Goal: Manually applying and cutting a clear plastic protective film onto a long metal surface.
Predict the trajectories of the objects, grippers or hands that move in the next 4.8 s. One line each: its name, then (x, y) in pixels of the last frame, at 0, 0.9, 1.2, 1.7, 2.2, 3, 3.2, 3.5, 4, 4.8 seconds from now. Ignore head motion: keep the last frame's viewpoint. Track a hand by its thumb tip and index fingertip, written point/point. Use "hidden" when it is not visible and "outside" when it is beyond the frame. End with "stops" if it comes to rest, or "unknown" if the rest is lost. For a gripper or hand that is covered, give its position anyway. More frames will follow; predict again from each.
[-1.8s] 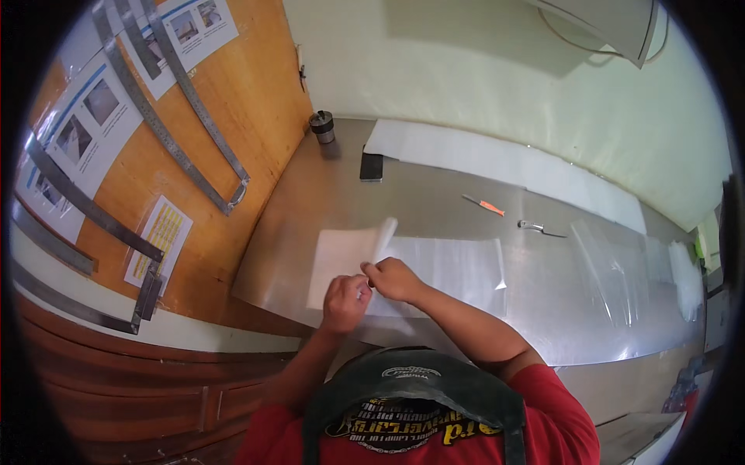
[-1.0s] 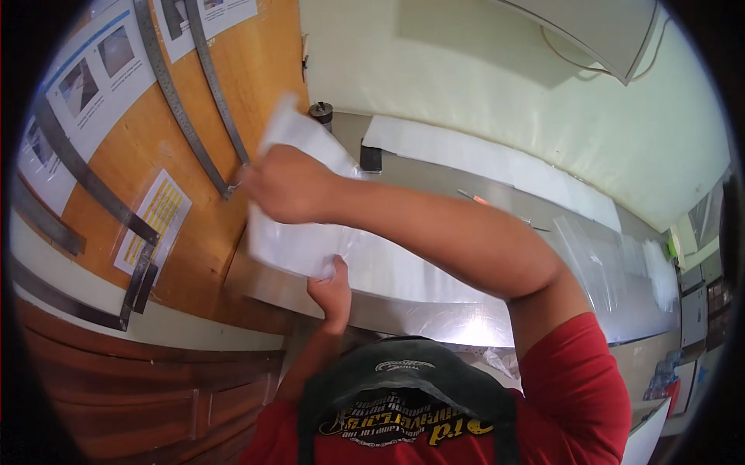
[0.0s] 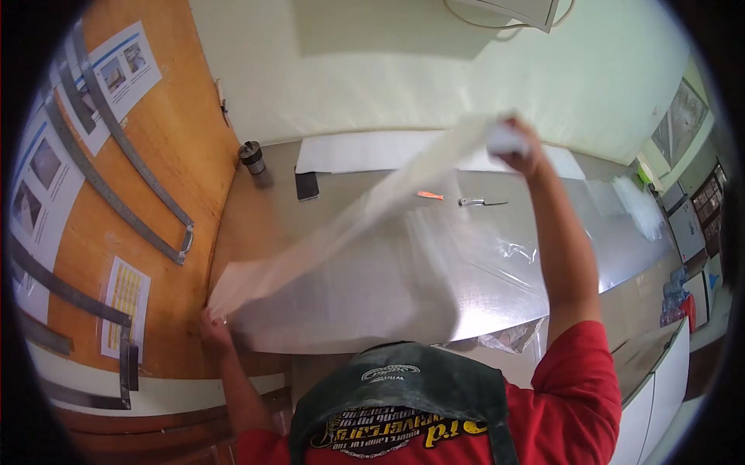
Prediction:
long folded strip of clear plastic film: (367, 215) (352, 291) (341, 297) (331, 309) (331, 310) (332, 300) (330, 300) (318, 300) (325, 298) (321, 287)
left hand: (211, 318)/(205, 311) (194, 333)/(193, 327) (190, 330)/(187, 326) (181, 332)/(180, 328) (177, 331)/(176, 325) (188, 331)/(184, 325) (190, 337)/(186, 329) (194, 339)/(192, 332) (205, 309)/(202, 310) (295, 301)/(288, 300)
right hand: (490, 147)/(491, 133) (466, 277)/(469, 280) (526, 257)/(529, 251) (509, 247)/(509, 237) (511, 252)/(510, 240) (500, 258)/(500, 254) (450, 272)/(455, 265) (452, 270)/(457, 260) (437, 260)/(445, 254) (240, 243)/(259, 247)

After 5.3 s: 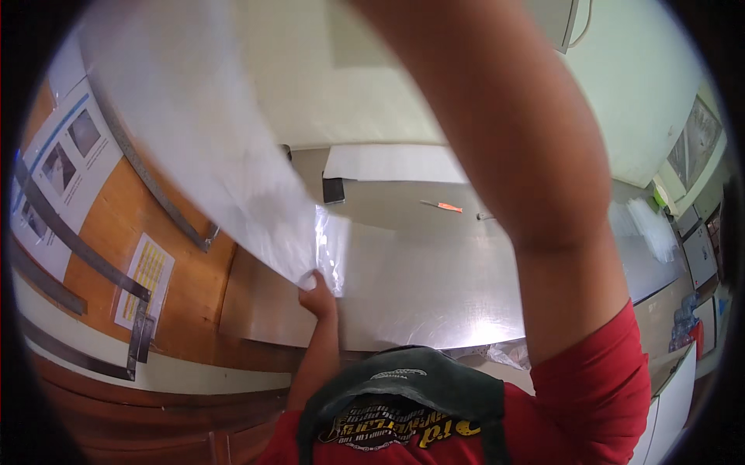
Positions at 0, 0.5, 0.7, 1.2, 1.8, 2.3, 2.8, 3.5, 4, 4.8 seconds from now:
long folded strip of clear plastic film: (215, 151) (404, 209) (393, 282) (390, 284) (373, 287) (401, 269) (363, 289) (344, 122) (384, 287) (379, 280)
left hand: (313, 271)/(310, 273) (245, 301)/(243, 293) (247, 310)/(246, 305) (239, 318)/(238, 309) (242, 311)/(239, 309) (359, 300)/(357, 294) (324, 294)/(320, 293) (276, 293)/(270, 288) (247, 318)/(245, 315) (234, 320)/(231, 315)

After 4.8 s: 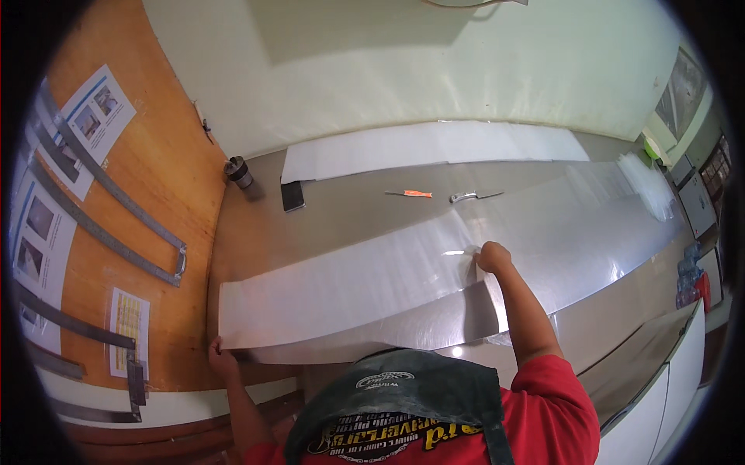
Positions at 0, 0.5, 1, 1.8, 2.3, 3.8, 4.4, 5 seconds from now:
long folded strip of clear plastic film: (353, 285) (337, 291) (351, 280) (182, 259) (347, 183) (344, 285) (346, 279) (261, 261)
left hand: (222, 343)/(219, 338) (228, 340)/(226, 333) (308, 317)/(301, 314) (284, 291)/(284, 290) (239, 321)/(234, 314) (231, 341)/(229, 334) (301, 315)/(297, 313) (289, 302)/(286, 303)
right hand: (476, 255)/(485, 255) (475, 253)/(486, 248) (298, 297)/(316, 304) (53, 231)/(62, 236) (485, 50)/(485, 63) (483, 253)/(492, 247) (299, 294)/(319, 304) (193, 302)/(203, 299)

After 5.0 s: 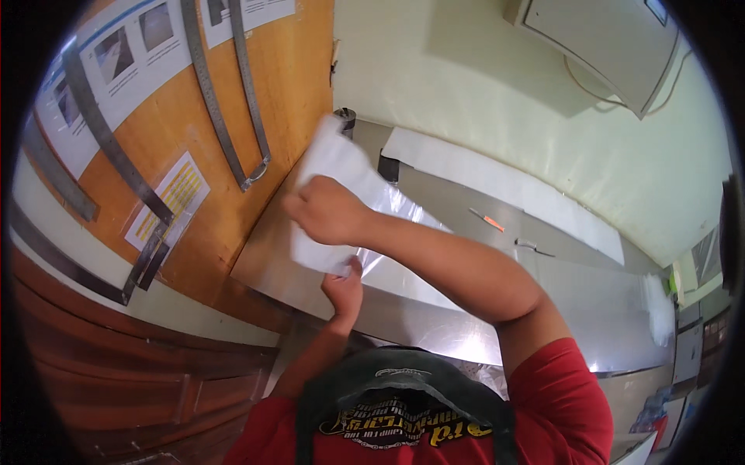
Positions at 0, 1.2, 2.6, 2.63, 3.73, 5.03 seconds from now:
long folded strip of clear plastic film: (367, 209) (436, 262) (427, 261) (434, 257) (363, 99) (404, 267)
left hand: (356, 260)/(351, 260) (264, 263)/(263, 257) (338, 267)/(335, 263) (347, 270)/(344, 266) (328, 252)/(325, 249) (250, 267)/(249, 263)
right hand: (295, 209)/(304, 213) (552, 261)/(549, 270) (412, 263)/(414, 279) (402, 261)/(405, 279) unknown

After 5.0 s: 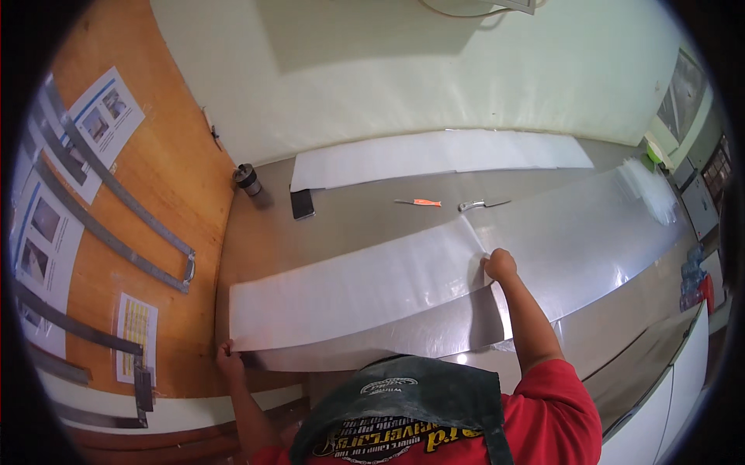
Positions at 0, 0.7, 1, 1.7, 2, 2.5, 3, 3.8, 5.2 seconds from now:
long folded strip of clear plastic film: (359, 288) (368, 280) (366, 286) (192, 262) (272, 157) (368, 291) (367, 291) (363, 293) (324, 159)
left hand: (232, 345)/(231, 342) (299, 324)/(294, 324) (326, 326)/(317, 323) (290, 308)/(286, 308) (251, 330)/(244, 325) (240, 343)/(238, 337) (231, 341)/(230, 338) (276, 323)/(269, 322) (243, 334)/(238, 330)
right hand: (482, 262)/(494, 263) (340, 291)/(357, 306) (317, 305)/(335, 308) unknown

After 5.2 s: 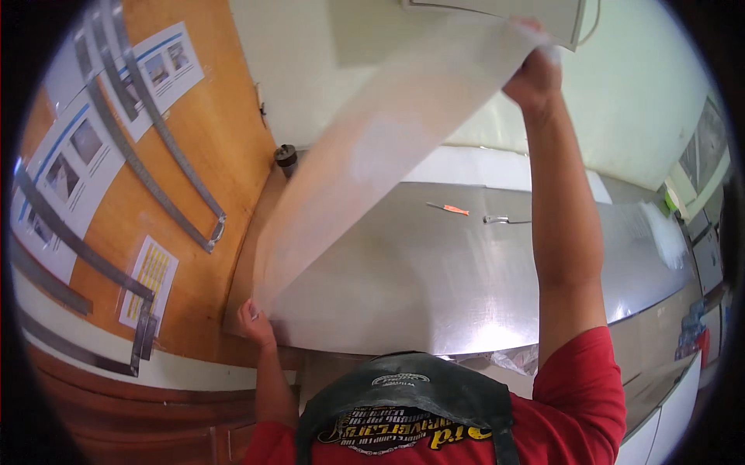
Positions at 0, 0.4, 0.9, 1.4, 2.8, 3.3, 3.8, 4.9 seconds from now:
long folded strip of clear plastic film: (378, 145) (387, 281) (379, 284) (376, 283) (263, 268) (275, 103) (377, 280) (367, 287)
left hand: (254, 307)/(249, 303) (245, 321)/(245, 317) (238, 323)/(236, 316) (241, 325)/(239, 317) (316, 284)/(312, 282) (273, 294)/(270, 290) (236, 318)/(233, 314) (236, 310)/(233, 305)
right hand: (509, 21)/(517, 38) (511, 231)/(512, 239) (495, 273)/(504, 277) (495, 273)/(507, 269) (161, 252)/(167, 248) unknown

